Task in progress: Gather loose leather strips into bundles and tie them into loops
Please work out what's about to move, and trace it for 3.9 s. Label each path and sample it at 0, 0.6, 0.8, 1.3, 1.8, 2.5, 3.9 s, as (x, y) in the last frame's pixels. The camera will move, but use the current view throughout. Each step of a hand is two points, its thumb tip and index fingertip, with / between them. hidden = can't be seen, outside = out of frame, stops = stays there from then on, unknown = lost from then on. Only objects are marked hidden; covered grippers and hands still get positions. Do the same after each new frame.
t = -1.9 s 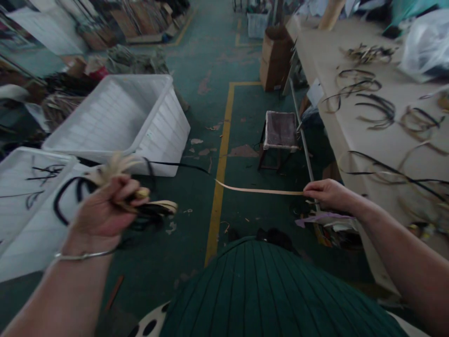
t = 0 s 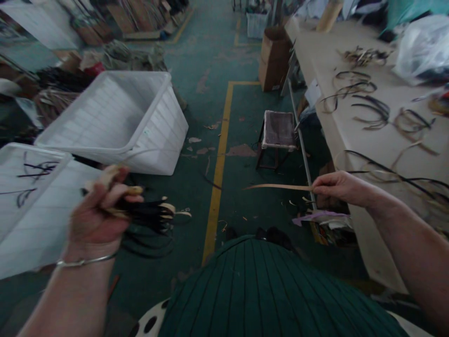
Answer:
bundle of black and tan leather strips: (140, 208) (242, 193) (238, 204) (140, 184) (111, 194) (250, 197) (138, 193)
single black and tan leather strip: (270, 186) (258, 186) (254, 185) (244, 185) (249, 186) hidden (266, 177)
left hand: (129, 184)/(142, 173) (258, 191)/(255, 195) (254, 204)/(253, 204) (92, 170)/(96, 172) (77, 170)/(88, 168) (262, 190)/(261, 189) (118, 171)/(124, 169)
right hand: (311, 192)/(312, 195) (254, 197)/(263, 201) (259, 201)/(269, 202) (300, 195)/(303, 200) (304, 192)/(305, 198) (256, 199)/(258, 199) (319, 185)/(320, 188)

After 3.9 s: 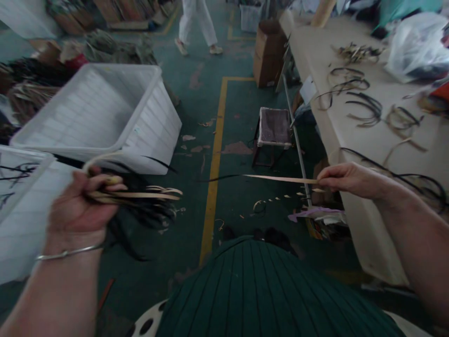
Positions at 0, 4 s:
bundle of black and tan leather strips: (126, 198) (145, 185)
single black and tan leather strip: (263, 177) (267, 199)
left hand: (103, 175)/(109, 173) (103, 144)/(109, 160)
right hand: (317, 185)/(317, 188) (308, 210)/(306, 215)

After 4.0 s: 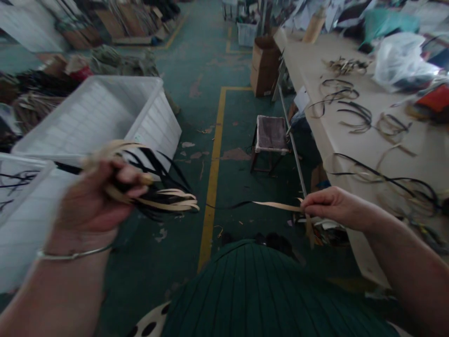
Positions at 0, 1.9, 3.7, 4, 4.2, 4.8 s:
bundle of black and tan leather strips: (147, 190) hidden hidden (103, 213) (188, 202) (227, 207)
single black and tan leather strip: (263, 203) (240, 181) (234, 195) (241, 187) (253, 205) (236, 197)
right hand: (302, 212)/(301, 218) (306, 193)/(309, 200) (308, 196)/(312, 202) (295, 192)/(297, 197) (265, 207)/(270, 212) (242, 206)/(248, 201)

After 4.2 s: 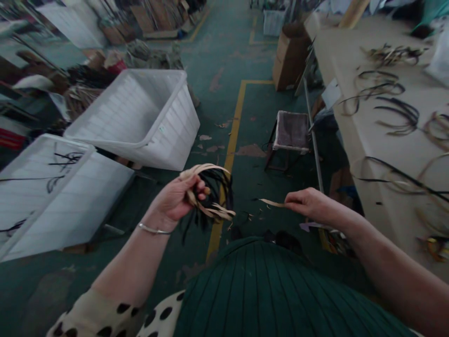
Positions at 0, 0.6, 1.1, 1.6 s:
bundle of black and tan leather strips: (209, 192) (246, 202) (194, 200) hidden
single black and tan leather strip: (272, 202) (255, 192) (239, 182) (239, 187)
left hand: (202, 176)/(201, 178) (272, 194)/(265, 200) (160, 170)/(159, 178) unknown
right hand: (285, 206)/(289, 212) (261, 203)/(266, 198) (304, 198)/(310, 205) (331, 186)/(334, 193)

